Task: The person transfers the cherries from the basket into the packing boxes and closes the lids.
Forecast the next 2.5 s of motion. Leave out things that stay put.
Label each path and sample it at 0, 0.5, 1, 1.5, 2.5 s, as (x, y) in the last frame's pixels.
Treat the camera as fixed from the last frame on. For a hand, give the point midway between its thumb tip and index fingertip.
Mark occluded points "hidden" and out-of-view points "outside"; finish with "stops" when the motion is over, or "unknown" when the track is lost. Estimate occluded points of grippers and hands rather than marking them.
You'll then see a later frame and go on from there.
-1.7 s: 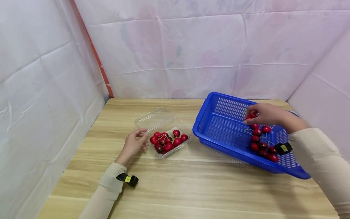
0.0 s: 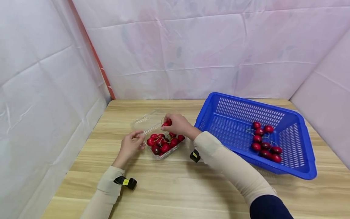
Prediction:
pair of red cherries: (167, 123) (168, 132) stops

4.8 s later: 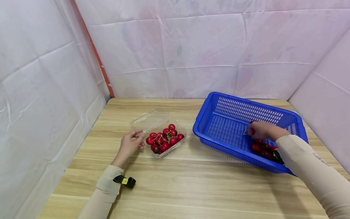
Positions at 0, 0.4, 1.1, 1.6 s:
pair of red cherries: (255, 134) (254, 134) (243, 121) hidden
right hand: (259, 138) (256, 135) (246, 119) unknown

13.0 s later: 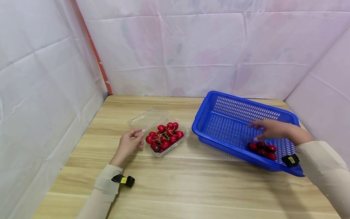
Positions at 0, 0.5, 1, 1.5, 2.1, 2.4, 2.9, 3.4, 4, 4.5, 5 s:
pair of red cherries: (266, 147) (266, 147) (265, 146) (265, 146) (261, 137) (260, 134) (258, 127) (259, 127) (248, 119) (232, 115) (215, 109)
right hand: (258, 135) (266, 143) (269, 147) (270, 147) (266, 139) (265, 135) (264, 125) (263, 124) (262, 119) (247, 114) (230, 106)

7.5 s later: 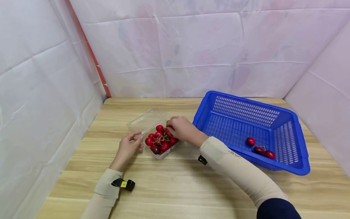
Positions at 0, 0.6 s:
right hand: (173, 129) (177, 122)

